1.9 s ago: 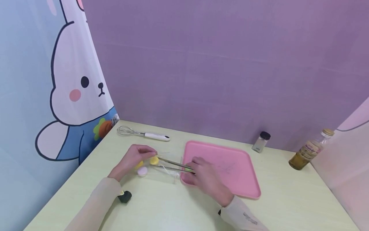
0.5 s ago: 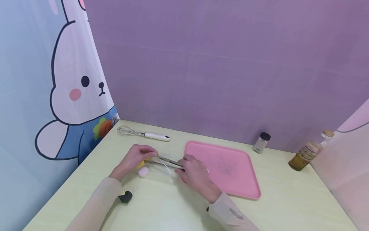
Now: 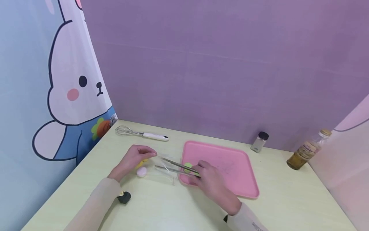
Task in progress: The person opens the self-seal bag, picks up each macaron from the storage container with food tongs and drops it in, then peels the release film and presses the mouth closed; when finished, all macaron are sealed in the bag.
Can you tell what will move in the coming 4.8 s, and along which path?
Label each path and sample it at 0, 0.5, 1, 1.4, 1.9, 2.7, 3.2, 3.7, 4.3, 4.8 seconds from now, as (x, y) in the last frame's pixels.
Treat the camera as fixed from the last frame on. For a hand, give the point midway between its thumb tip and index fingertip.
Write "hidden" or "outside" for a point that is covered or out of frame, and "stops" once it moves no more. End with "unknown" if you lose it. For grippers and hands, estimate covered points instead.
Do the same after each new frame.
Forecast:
metal food tongs: (183, 169) (205, 174) (227, 183) (239, 188) (237, 189) (230, 184) (232, 184) (225, 180) (199, 176) (186, 171)
pink macaron: (204, 171) (204, 171) (204, 171) (204, 171) (204, 171) (203, 170) (204, 170) (195, 167) (170, 168) (160, 163)
right hand: (189, 175) (212, 182) (235, 191) (247, 197) (245, 198) (237, 191) (238, 191) (232, 188) (204, 182) (192, 177)

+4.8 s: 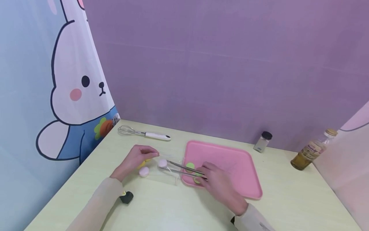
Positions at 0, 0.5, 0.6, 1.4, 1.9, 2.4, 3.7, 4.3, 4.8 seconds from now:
metal food tongs: (189, 171) (181, 168) (180, 167) (184, 168) (200, 174) (223, 184) (227, 189) (227, 188) (214, 184)
pink macaron: (162, 163) (155, 161) stops
green macaron: (197, 178) (197, 178) (197, 178) (197, 178) (197, 178) (197, 178) (199, 177) (198, 176) (186, 173)
right hand: (194, 177) (184, 174) (183, 174) (190, 174) (207, 181) (231, 192) (235, 197) (235, 196) (223, 191)

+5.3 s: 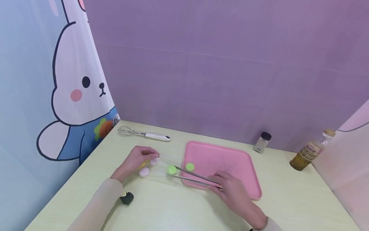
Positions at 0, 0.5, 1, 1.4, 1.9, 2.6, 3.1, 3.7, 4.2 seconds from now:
metal food tongs: (199, 178) (186, 174) (180, 173) (180, 173) (187, 173) (212, 179) (227, 184) (223, 183) (215, 180)
green macaron: (171, 170) (159, 167) (153, 168) stops
right hand: (207, 184) (192, 180) (184, 180) (185, 179) (193, 179) (219, 185) (234, 192) (229, 192) (222, 187)

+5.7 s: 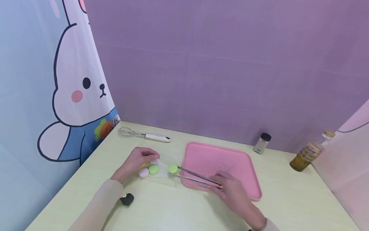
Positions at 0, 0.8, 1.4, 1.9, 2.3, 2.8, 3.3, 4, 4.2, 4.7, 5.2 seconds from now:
metal food tongs: (201, 178) (189, 173) (192, 174) (216, 180) (248, 183) (285, 187) (286, 185) (286, 185) (286, 186) stops
green macaron: (174, 169) (162, 164) stops
right hand: (207, 184) (193, 179) (197, 181) (223, 188) (256, 194) (291, 197) (294, 194) (295, 198) stops

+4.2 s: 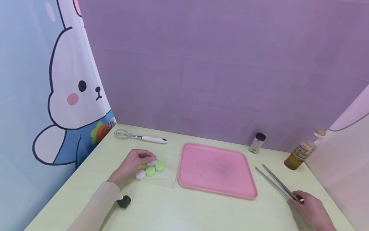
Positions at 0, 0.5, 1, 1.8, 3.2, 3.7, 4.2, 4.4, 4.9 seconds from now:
metal food tongs: (281, 184) (282, 185) (281, 186) (287, 193) stops
yellow macaron: (140, 167) (140, 167) (140, 167) (140, 167) hidden hidden hidden (140, 166) (145, 174)
pink macaron: (141, 175) (141, 175) (141, 175) (141, 175) (141, 175) (142, 174) (143, 174) (142, 176) (148, 183)
left hand: (154, 158) (154, 158) (154, 158) (154, 158) (173, 152) (174, 158) (171, 157) (169, 154) (165, 150)
right hand: (290, 196) (290, 198) (291, 198) (219, 198) (163, 191) (161, 186) (161, 189) (162, 189) (172, 190)

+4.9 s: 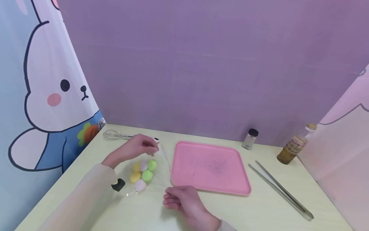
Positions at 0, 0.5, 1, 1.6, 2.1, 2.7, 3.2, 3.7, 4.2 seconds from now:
clear self-seal bag: (151, 174) (164, 177) (183, 179) (198, 187) (200, 187) (201, 185) (203, 185) (203, 186) (197, 187)
yellow macaron: (137, 167) (146, 180) (164, 189) (184, 201) (187, 203) (188, 203) (189, 207) stops
yellow macaron: (135, 177) (154, 190) (175, 194) (197, 201) (199, 203) (200, 205) (200, 208) (200, 210) hidden
pink macaron: (140, 185) (163, 193) (187, 193) (208, 198) (210, 199) (210, 201) (212, 203) stops
pink macaron: (144, 166) (152, 178) (169, 186) (187, 196) (188, 197) (188, 197) (187, 201) stops
green macaron: (147, 176) (161, 183) (180, 188) (198, 194) (199, 196) (200, 199) (200, 204) stops
green macaron: (152, 166) (159, 174) (174, 179) (189, 185) (191, 186) (197, 191) (198, 195) (198, 198) (198, 198)
left hand: (156, 151) (157, 155) (166, 161) (176, 171) (179, 173) (180, 172) (183, 173) stops
right hand: (164, 192) (186, 189) (208, 185) (221, 179) (225, 178) (226, 177) (226, 179) (233, 167) (192, 168)

